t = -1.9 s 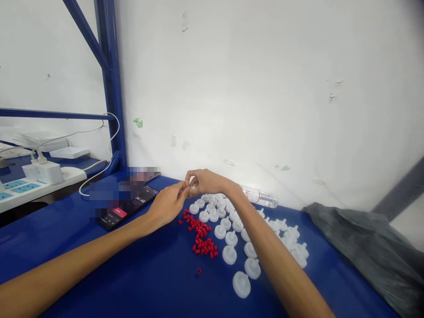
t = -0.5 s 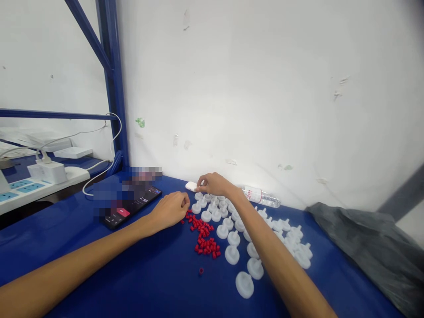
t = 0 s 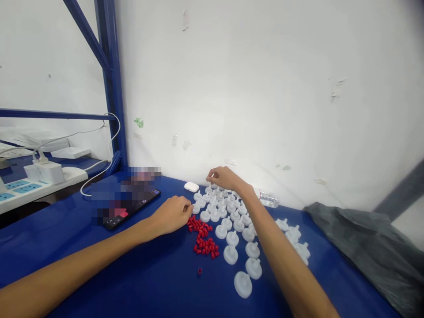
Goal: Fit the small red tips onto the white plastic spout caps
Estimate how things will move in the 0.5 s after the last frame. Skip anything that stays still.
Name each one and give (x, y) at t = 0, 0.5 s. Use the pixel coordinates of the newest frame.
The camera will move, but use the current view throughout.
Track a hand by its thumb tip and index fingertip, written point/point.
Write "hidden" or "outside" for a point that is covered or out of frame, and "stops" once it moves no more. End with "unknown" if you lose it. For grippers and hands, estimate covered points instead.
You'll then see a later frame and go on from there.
left hand: (196, 212)/(189, 214) (196, 201)/(191, 216)

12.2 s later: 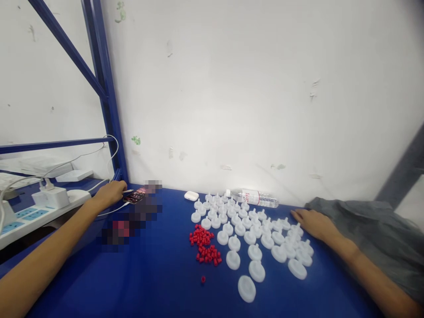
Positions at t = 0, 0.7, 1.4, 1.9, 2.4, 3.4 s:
white charging cable: hidden (82, 261) (96, 249) (99, 247) (100, 248) (101, 244)
left hand: (133, 190)/(132, 185) (66, 279)/(90, 267) (87, 253)/(96, 259) (97, 247)/(97, 249) stops
right hand: (292, 212)/(294, 218) (292, 213)/(294, 218) (292, 213)/(294, 218) (239, 187)/(244, 199) (159, 196)/(167, 192) (151, 211)/(154, 203)

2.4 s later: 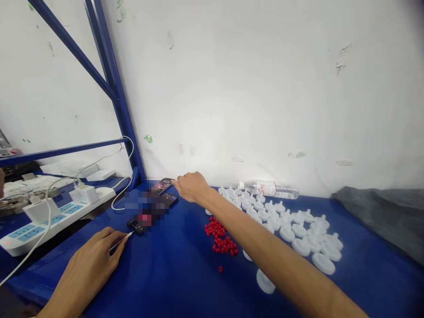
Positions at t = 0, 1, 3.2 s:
white charging cable: (126, 237) (127, 233) (99, 251)
white plastic spout cap: (265, 282) (265, 282) (258, 272)
left hand: (125, 237)/(127, 240) (123, 236)/(125, 238) (222, 271)/(215, 266)
right hand: (174, 190)/(181, 186) (167, 204)/(169, 196) (245, 267)/(249, 258)

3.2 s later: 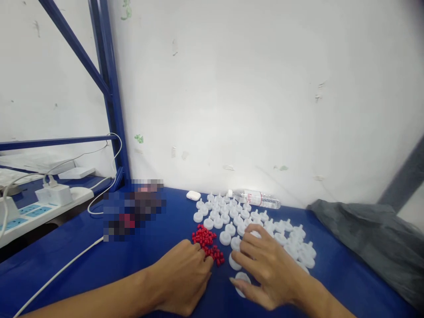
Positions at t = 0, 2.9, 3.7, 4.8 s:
white plastic spout cap: (242, 284) hidden (237, 244) (224, 249)
left hand: (208, 283)/(201, 278) (217, 256)/(217, 261) (220, 245)/(231, 247) (228, 281)/(234, 249)

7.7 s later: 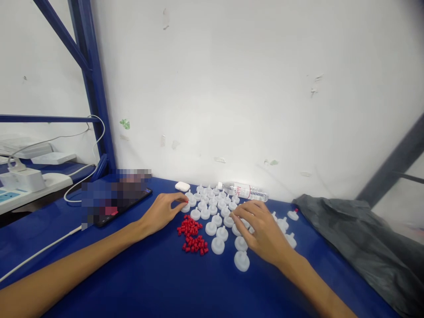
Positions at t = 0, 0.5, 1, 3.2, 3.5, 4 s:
white plastic spout cap: (185, 207) (197, 216) (213, 225) (294, 215) stops
small red tip: hidden (198, 206) (205, 221) (299, 210) stops
left hand: (187, 202)/(190, 203) (195, 207)/(197, 206) (202, 224)/(207, 221) (184, 207)/(186, 210) (186, 210)/(188, 212) (186, 212)/(187, 215)
right hand: (236, 216)/(232, 218) (216, 231)/(216, 213) (213, 232)/(211, 218) (298, 209)/(307, 215) (285, 211)/(286, 216) (290, 196)/(292, 200)

